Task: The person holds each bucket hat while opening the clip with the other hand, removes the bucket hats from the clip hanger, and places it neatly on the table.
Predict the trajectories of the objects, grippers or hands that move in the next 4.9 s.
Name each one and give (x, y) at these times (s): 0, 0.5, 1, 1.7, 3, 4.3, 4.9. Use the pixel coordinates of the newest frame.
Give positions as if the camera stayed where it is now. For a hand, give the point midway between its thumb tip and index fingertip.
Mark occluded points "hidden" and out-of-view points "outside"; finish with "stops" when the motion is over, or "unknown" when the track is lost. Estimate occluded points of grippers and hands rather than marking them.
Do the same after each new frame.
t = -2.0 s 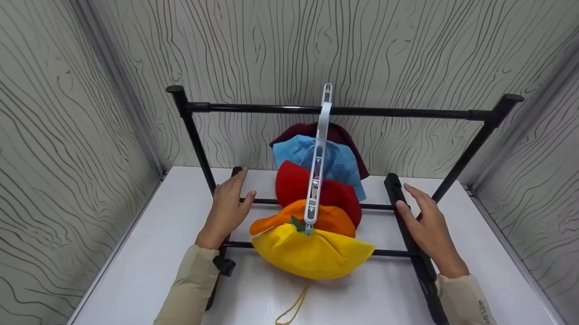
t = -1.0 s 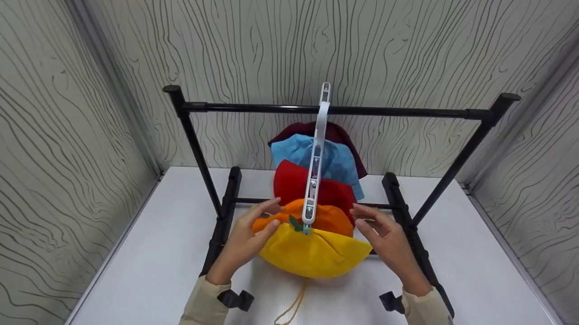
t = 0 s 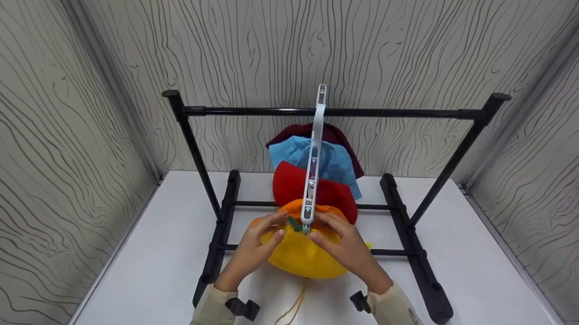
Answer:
yellow bucket hat: (306, 255) (311, 261) stops
left hand: (294, 230) (300, 235) (306, 241) (307, 244) stops

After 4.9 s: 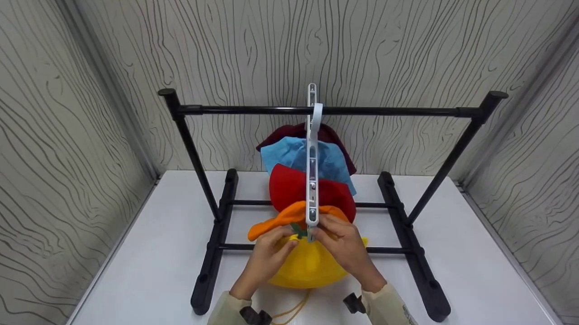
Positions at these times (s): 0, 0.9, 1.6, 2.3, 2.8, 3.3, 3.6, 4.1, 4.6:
yellow bucket hat: (308, 264) (303, 266) (294, 267) (277, 266) (260, 262) (246, 257) (237, 256) (222, 256) (204, 256)
left hand: (307, 247) (302, 250) (290, 253) (267, 249) (249, 249) (234, 243) (224, 242) (202, 241) (186, 240)

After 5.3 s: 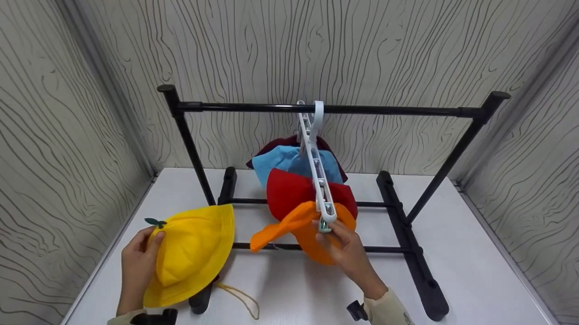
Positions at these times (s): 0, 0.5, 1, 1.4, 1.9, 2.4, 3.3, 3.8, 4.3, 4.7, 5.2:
yellow bucket hat: (188, 254) (182, 256) (179, 257) (178, 257) (174, 261) (174, 259) (175, 258) (176, 258) (176, 260) (177, 260) (172, 266)
left hand: (169, 235) (157, 239) (147, 244) (143, 247) (139, 251) (140, 252) (142, 252) (144, 259) (147, 260) (149, 254) (166, 241)
right hand: (322, 236) (322, 238) (322, 241) (323, 243) (323, 246) (322, 248) (324, 252) (324, 254) (325, 255) (327, 255) (338, 253)

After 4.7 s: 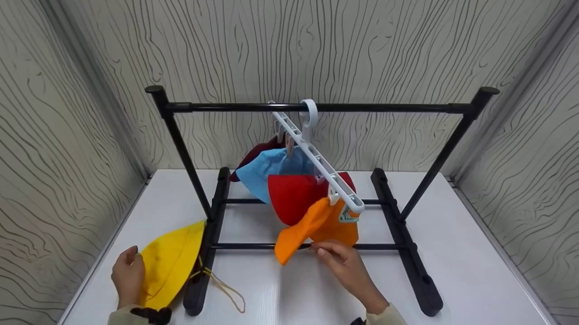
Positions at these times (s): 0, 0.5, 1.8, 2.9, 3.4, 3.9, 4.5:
orange bucket hat: (318, 227) (318, 227) (318, 227) (318, 227) (318, 227) (318, 227) (316, 248)
left hand: (143, 258) (159, 244) (226, 211) (264, 209) (288, 213) (306, 214) (316, 215)
right hand: (322, 254) (332, 251) (370, 213) (363, 201) (352, 201) (343, 199) (329, 200)

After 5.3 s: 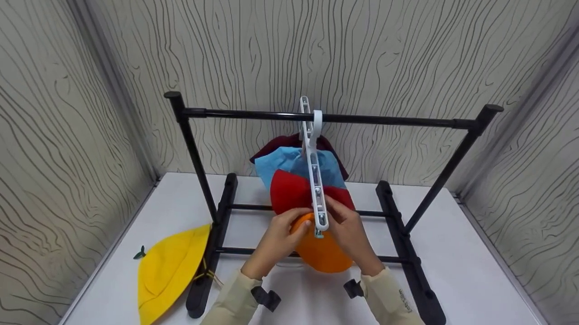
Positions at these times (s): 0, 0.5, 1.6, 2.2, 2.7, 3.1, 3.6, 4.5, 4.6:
orange bucket hat: (320, 246) (319, 246) (321, 246) (321, 247) (320, 248) (319, 249) (317, 251) (312, 254) (311, 254)
left hand: (321, 226) (320, 226) (319, 227) (318, 228) (318, 228) (317, 230) (315, 232) (309, 234) (307, 234)

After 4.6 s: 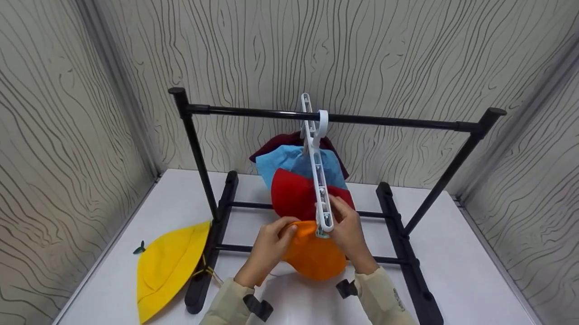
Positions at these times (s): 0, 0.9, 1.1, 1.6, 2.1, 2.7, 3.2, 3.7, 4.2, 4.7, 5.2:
orange bucket hat: (311, 253) (297, 253) (295, 252) (288, 255) (283, 255) (276, 256) (268, 253) (263, 251) (259, 251) (251, 248) (248, 250)
left hand: (307, 233) (291, 234) (288, 234) (279, 237) (270, 237) (261, 236) (250, 235) (242, 234) (233, 234) (224, 235) (221, 238)
right hand: (326, 210) (325, 210) (325, 210) (327, 211) (327, 210) (330, 217) (327, 220) (326, 219) (326, 221) stops

